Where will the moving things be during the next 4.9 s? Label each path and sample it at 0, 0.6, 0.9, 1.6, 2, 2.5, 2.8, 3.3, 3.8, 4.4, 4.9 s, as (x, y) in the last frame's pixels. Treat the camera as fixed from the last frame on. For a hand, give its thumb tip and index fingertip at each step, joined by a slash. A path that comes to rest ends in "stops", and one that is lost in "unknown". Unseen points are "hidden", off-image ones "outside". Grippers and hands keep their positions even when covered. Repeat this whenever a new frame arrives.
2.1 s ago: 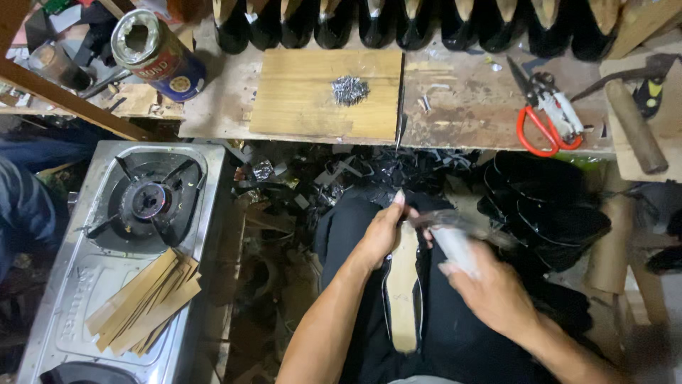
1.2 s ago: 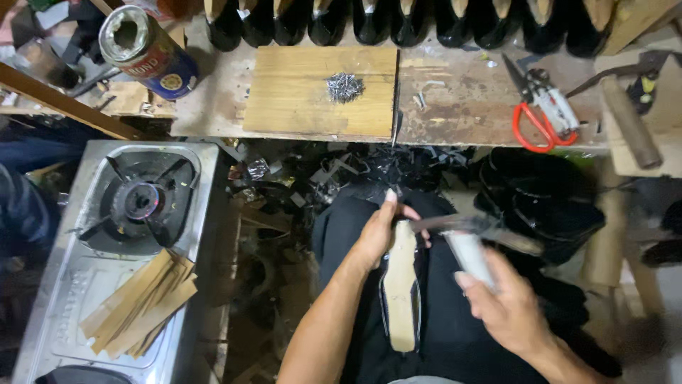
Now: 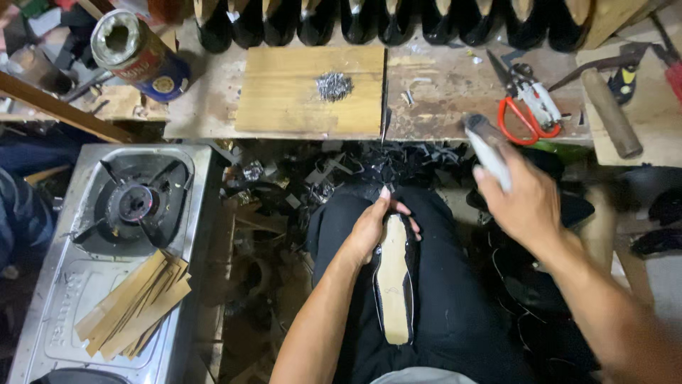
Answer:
black shoe on a wooden last: (393, 277) (390, 286) (376, 280) (399, 278) (385, 281) (409, 304) (410, 298) (418, 298) stops
hammer with white-wrapped handle: (488, 155) (493, 130) stops
left hand: (388, 181)/(415, 207) (376, 220)/(397, 217) (335, 221)/(362, 212) (339, 199)/(375, 195) (341, 196)/(371, 199) (375, 293)/(386, 229) (412, 307)/(386, 230) (419, 310)/(399, 224) (411, 312)/(404, 228) (417, 305)/(403, 239) (426, 289)/(402, 226)
right hand: (475, 167)/(495, 135) (447, 249)/(449, 227) (436, 291)/(438, 265) (416, 336)/(427, 302) (425, 365)/(429, 334) (410, 298)/(406, 238) (422, 283)/(411, 248) (426, 281)/(418, 252) (420, 284)/(410, 240) (423, 291)/(414, 249) (432, 275)/(420, 245)

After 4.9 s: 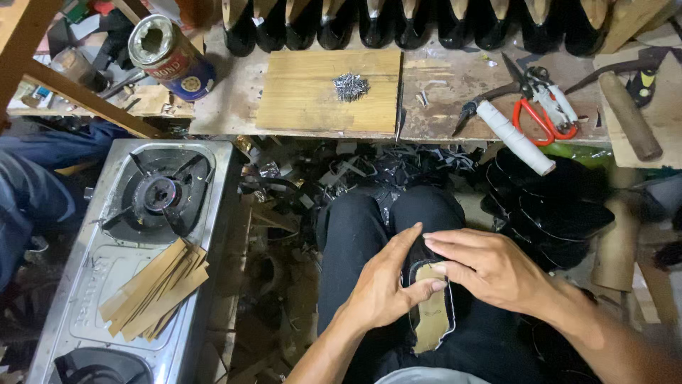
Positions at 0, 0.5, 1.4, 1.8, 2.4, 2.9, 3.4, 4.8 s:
black shoe on a wooden last: (429, 294) (433, 294) (420, 289) (419, 289) (429, 288) (424, 287) (415, 284) (426, 294)
pincers with white-wrapped handles: (551, 99) (551, 99) (551, 99) (540, 90) (459, 282) (444, 262) (388, 87) (428, 110)
left hand: (437, 286)/(414, 224) (444, 286)/(423, 222) (420, 265)/(401, 219) (418, 264)/(395, 221) (433, 266)/(403, 215) (422, 262)/(398, 216) (412, 253)/(394, 218) (425, 298)/(401, 224)
right hand: (443, 273)/(431, 243) (447, 264)/(437, 240) (501, 133)/(511, 127) (533, 104)/(543, 84) (483, 296)/(462, 293) (444, 271)/(440, 256) (394, 98)/(393, 83) (423, 286)/(414, 237)

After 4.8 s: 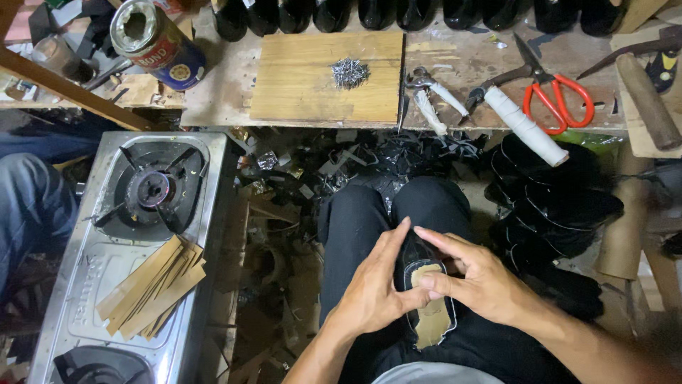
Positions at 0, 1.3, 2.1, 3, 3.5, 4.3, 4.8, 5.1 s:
black shoe on a wooden last: (429, 290) (415, 283) (415, 287) (434, 299) (428, 291) (438, 295) stops
left hand: (429, 295)/(404, 219) (416, 261)/(385, 208) (401, 249)/(395, 209) (432, 293)/(423, 235) (423, 271)/(411, 220) (445, 303)/(413, 225) (447, 312)/(414, 225) (440, 305)/(414, 227)
right hand: (426, 282)/(417, 231) (432, 288)/(431, 261) (441, 314)/(439, 303) (435, 287)/(432, 248) (434, 264)/(431, 231) (450, 280)/(447, 283) (442, 285)/(458, 285) (455, 300)/(464, 290)

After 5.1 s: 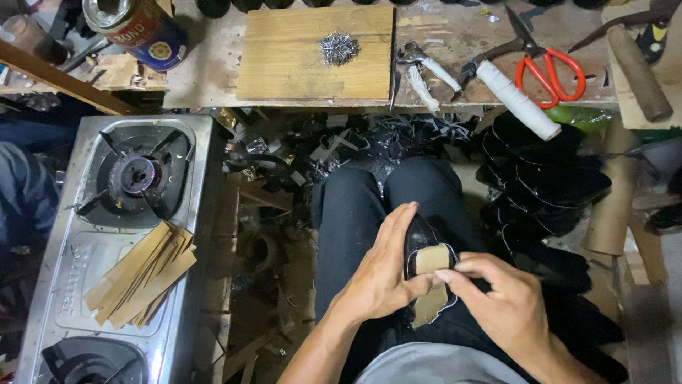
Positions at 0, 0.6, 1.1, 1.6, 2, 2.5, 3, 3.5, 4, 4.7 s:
black shoe on a wooden last: (429, 272) (425, 274) (422, 276) (418, 274) (410, 284) (383, 293) (403, 274) (410, 272) (411, 279) (403, 266)
pincers with white-wrapped handles: (425, 73) (425, 73) (425, 73) (425, 73) (425, 73) (423, 74) (469, 89) (442, 285) (462, 288) (441, 281)
left hand: (435, 282)/(408, 206) (425, 275)/(406, 206) (427, 263)/(405, 212) (421, 260)/(397, 208) (436, 313)/(371, 243) (393, 323)/(357, 237) (400, 261)/(395, 225) (405, 249)/(393, 209) (412, 263)/(400, 223) (412, 255)/(393, 219)
right hand: (449, 277)/(458, 267) (440, 264)/(442, 250) (436, 268)/(439, 258) (520, 74)/(531, 59) (435, 82)/(455, 52) (411, 80)/(429, 68) (462, 119)/(470, 116) (461, 302)/(439, 294) (471, 286)/(449, 293) (436, 281)/(427, 289)

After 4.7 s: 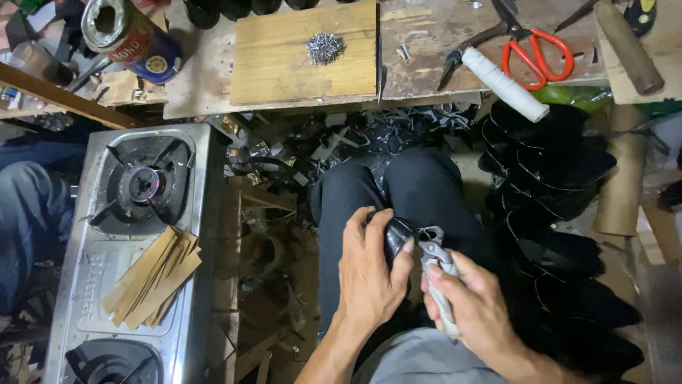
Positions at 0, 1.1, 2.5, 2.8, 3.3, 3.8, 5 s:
black shoe on a wooden last: (400, 256) (416, 264) (461, 291) (455, 268) (368, 305) (384, 261) (404, 198)
pincers with white-wrapped handles: (438, 269) (458, 283) (533, 319) (507, 309) (490, 345) (464, 300) (441, 262)
left hand: (408, 245)/(387, 211) (414, 262)/(389, 207) (477, 338)/(406, 260) (467, 295)/(452, 240) (350, 342)/(342, 279) (385, 264)/(354, 211) (399, 216)/(383, 176)
right hand: (434, 270)/(426, 278) (459, 299)/(448, 293) (525, 323)/(516, 318) (496, 312)/(491, 301) (503, 353)/(482, 331) (464, 305)/(452, 303) (431, 275)/(434, 278)

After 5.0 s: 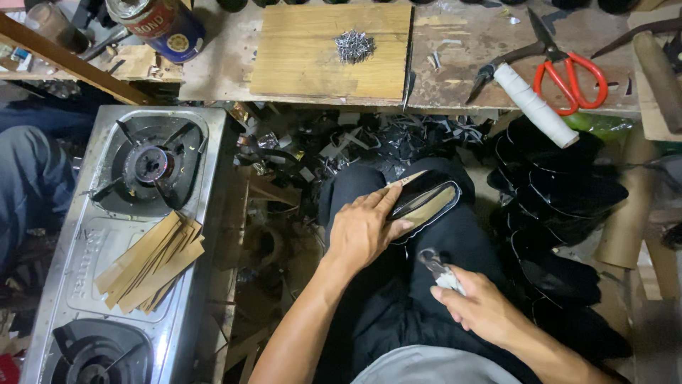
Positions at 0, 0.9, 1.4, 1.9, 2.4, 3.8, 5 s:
pincers with white-wrapped handles: (444, 276) (442, 241) (443, 250) (435, 236) (435, 238) (484, 226) (410, 249)
left hand: (409, 226)/(396, 183) (410, 224)/(406, 195) (408, 224)/(405, 194) (410, 226)/(406, 194) (417, 215)/(414, 185) (418, 213)/(413, 175) (381, 233)/(383, 210)
right hand: (433, 288)/(435, 291) (439, 243)/(435, 238) (438, 253)/(438, 246) (439, 247)/(442, 237) (439, 251)/(436, 253) (468, 222)/(467, 217) (422, 263)/(415, 236)

